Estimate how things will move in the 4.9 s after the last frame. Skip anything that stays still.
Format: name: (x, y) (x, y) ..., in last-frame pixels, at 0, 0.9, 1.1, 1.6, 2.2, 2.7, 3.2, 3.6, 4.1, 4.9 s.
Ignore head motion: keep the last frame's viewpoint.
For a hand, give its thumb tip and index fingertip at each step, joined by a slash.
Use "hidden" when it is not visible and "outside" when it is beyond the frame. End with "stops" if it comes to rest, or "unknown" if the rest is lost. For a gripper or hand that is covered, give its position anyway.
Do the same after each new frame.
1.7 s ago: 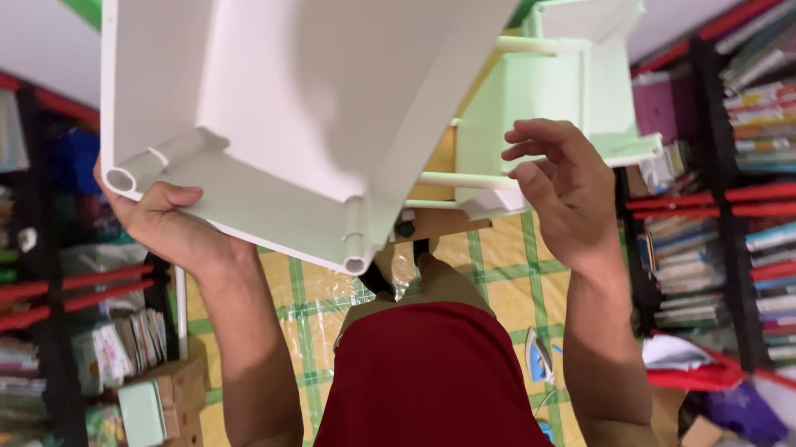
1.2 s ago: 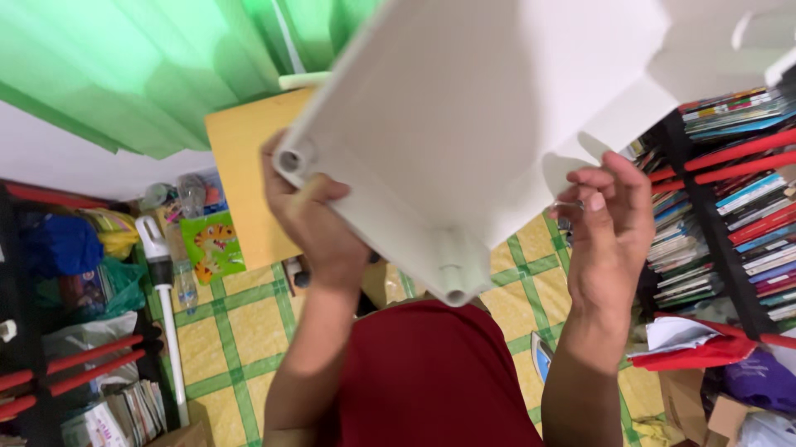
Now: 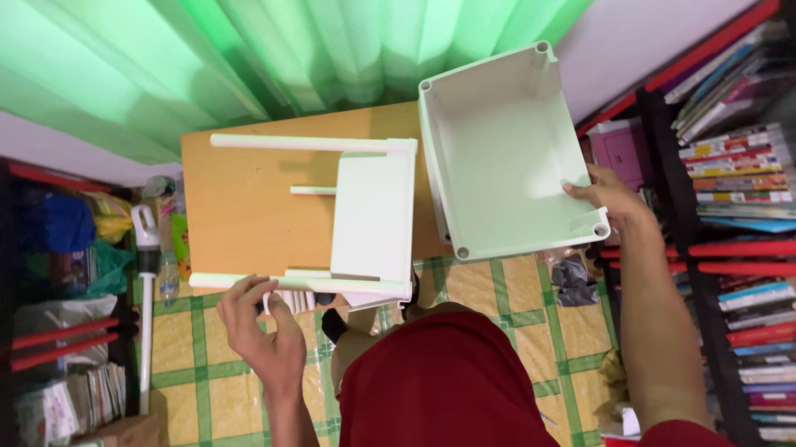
white plastic tray bin: (507, 155) (500, 146) (501, 149) (484, 158) stops
white plastic tray with four rod legs: (373, 221) (376, 224) (381, 222) (381, 231) (373, 226) (376, 223) (290, 213) (280, 225) (272, 228) (287, 213)
left hand: (275, 301)/(273, 284) (294, 305)/(289, 289) (296, 304)/(290, 290) (318, 304)/(299, 280) (324, 295)/(321, 286) (314, 293)/(315, 281) (248, 287)/(242, 280) (207, 274)/(154, 262) (169, 236)/(173, 230) (205, 238)/(152, 226)
right hand: (563, 187)/(562, 174) (550, 181)/(554, 165) (547, 187)/(549, 172) (548, 168)/(561, 164) (423, 205)/(445, 183) (385, 248)/(392, 226) (368, 228)/(361, 222) (427, 223)/(409, 208) (352, 238)/(363, 234) (352, 235)/(363, 230)

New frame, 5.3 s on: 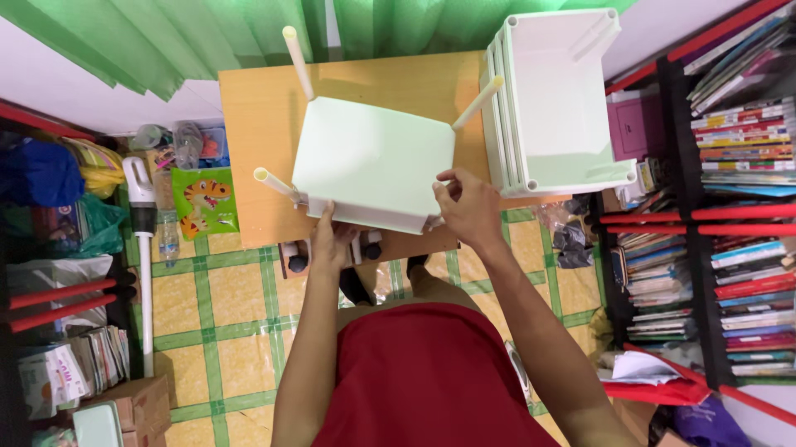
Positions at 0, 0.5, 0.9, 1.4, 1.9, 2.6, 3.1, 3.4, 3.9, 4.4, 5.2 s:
white plastic tray with four rod legs: (373, 164) (278, 115) (264, 117) (290, 102) (303, 95) (313, 102) (314, 98) (311, 98) (313, 97) (316, 97) (318, 88)
left hand: (330, 203)/(337, 203) (274, 198)/(258, 170) (261, 196)/(263, 178) (183, 117)/(187, 106) (212, 87)/(227, 107) (219, 86)/(236, 102) (221, 85)/(239, 105) (219, 87)/(237, 98) (221, 89)/(239, 106) (219, 93)/(237, 110) (226, 100)/(244, 110)
right hand: (435, 183)/(441, 177) (425, 201)/(424, 195) (435, 182)/(415, 188) (360, 203)/(362, 224) (339, 197)/(350, 200) (344, 196)/(346, 225) (344, 195)/(345, 223) (339, 214)/(353, 223) (339, 209)/(349, 220) (348, 216)/(361, 226) (368, 219)/(378, 227)

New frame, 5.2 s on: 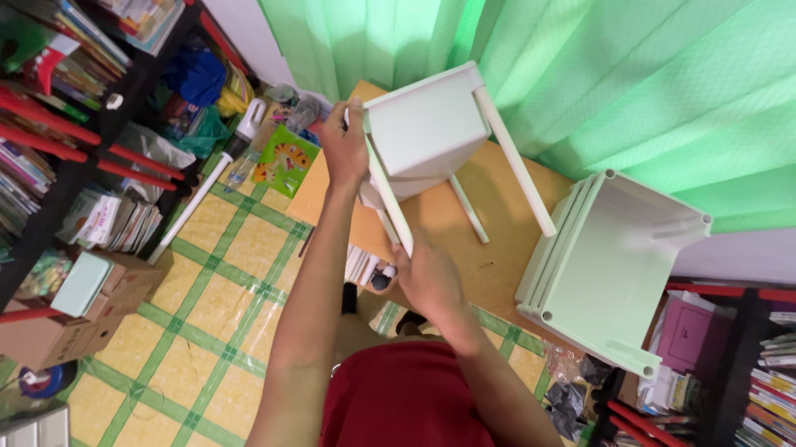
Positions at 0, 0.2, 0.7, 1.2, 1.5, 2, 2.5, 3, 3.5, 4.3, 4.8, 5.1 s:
white plastic tray with four rod legs: (423, 132) (420, 130) (423, 137) (426, 144) (430, 143) (430, 148) (426, 150) stops
left hand: (354, 100)/(361, 114) (353, 100)/(360, 117) (365, 100)/(368, 117) (374, 95)/(375, 109) (376, 94)/(379, 111) (377, 96)/(379, 113) (376, 100)/(378, 115) (374, 100)/(377, 116) (375, 102)/(377, 119) stops
right hand: (392, 250)/(395, 261) (407, 230)/(396, 247) (410, 230)/(393, 249) (394, 234)/(374, 252) (364, 240)/(367, 256) (375, 241)/(392, 249) (373, 228)/(368, 240) (366, 235)/(367, 248) (376, 230)/(377, 241) (385, 228)/(366, 246) (391, 229)/(373, 248) (381, 240)/(380, 249)

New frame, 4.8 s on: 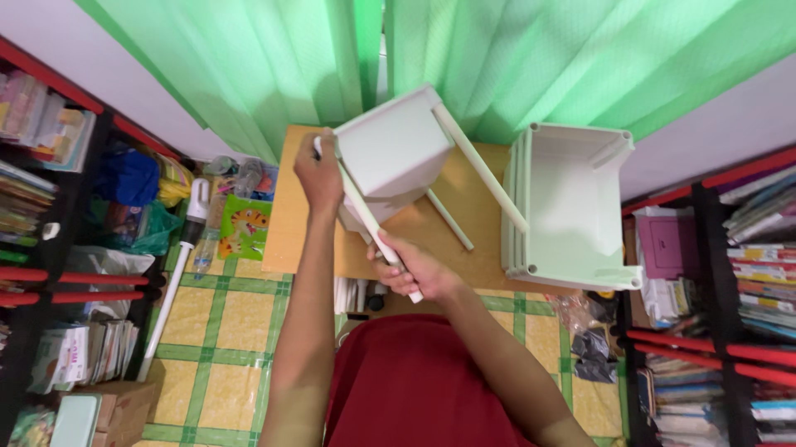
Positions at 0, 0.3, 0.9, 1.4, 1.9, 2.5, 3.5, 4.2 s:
white plastic tray with four rod legs: (391, 154) (388, 158) (395, 152) (400, 153) (407, 154) (411, 154) (415, 167) (420, 170)
left hand: (325, 133)/(329, 146) (328, 133)/(333, 148) (333, 133)/(339, 151) (338, 136)/(344, 147) (345, 139)/(349, 154) (349, 139)/(354, 152) (357, 140)/(360, 152) (359, 144)/(361, 152)
right hand: (383, 234)/(374, 259) (378, 249)/(380, 258) (393, 233)/(380, 250) (391, 228)/(375, 252) (394, 230)/(384, 253) (386, 243)/(380, 261) (396, 247)/(376, 263) (371, 249)/(383, 235)

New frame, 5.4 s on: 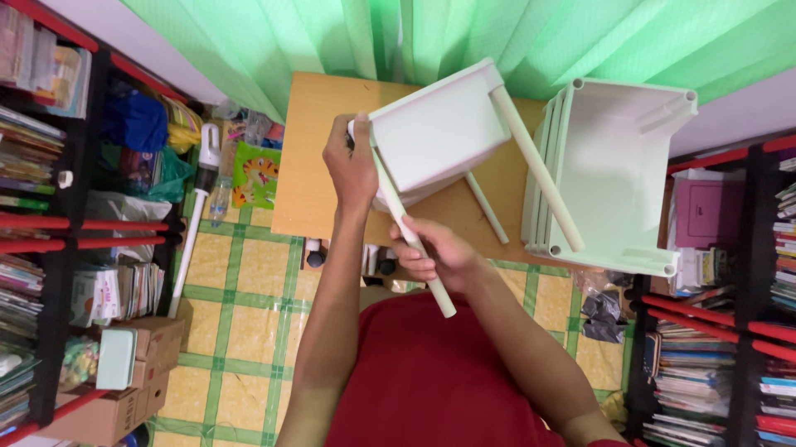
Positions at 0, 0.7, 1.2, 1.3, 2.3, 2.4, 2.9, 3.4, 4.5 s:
white plastic tray with four rod legs: (438, 133) (439, 128) (438, 127) (438, 125) (436, 120) (439, 125) (439, 130) (435, 123) (398, 113)
left hand: (361, 116)/(366, 125) (362, 115)/(367, 123) (362, 114)/(368, 123) (361, 113)/(368, 123) (360, 109)/(367, 120) (360, 109)/(367, 120) (365, 116)/(369, 125) (358, 113)/(363, 122) (323, 108)/(329, 118)
right hand: (405, 219)/(394, 239) (404, 244)/(411, 249) (409, 262)/(419, 258) (412, 268)/(423, 262) (389, 230)/(407, 224) (387, 225)/(394, 237) (384, 228)/(382, 219) (402, 247)/(404, 246) (406, 243)/(398, 258)

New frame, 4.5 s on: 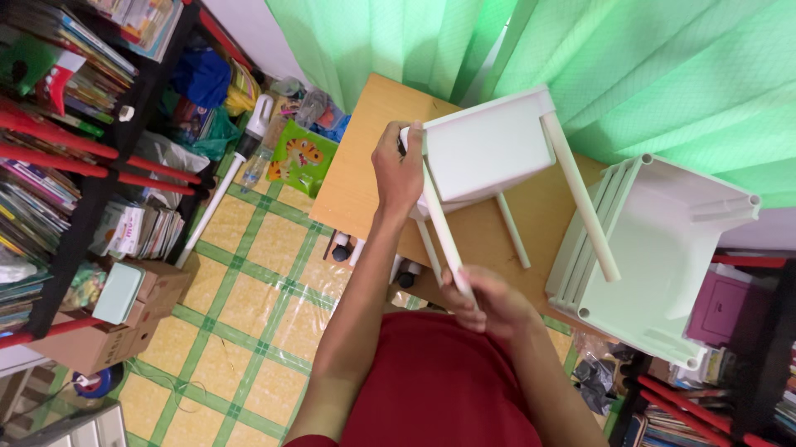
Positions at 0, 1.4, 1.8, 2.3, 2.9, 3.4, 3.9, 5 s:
left hand: (416, 125)/(416, 135) (422, 125)/(421, 134) (425, 128)/(421, 135) (423, 128)/(421, 136) (424, 131)/(424, 139) (427, 135)/(427, 142) stops
right hand: (458, 271)/(446, 283) (449, 253)/(459, 253) (444, 278)/(448, 286) (449, 275)/(452, 292) (455, 262)/(470, 266) (453, 249)/(466, 249) (440, 226)/(455, 219) (452, 262)/(468, 259)

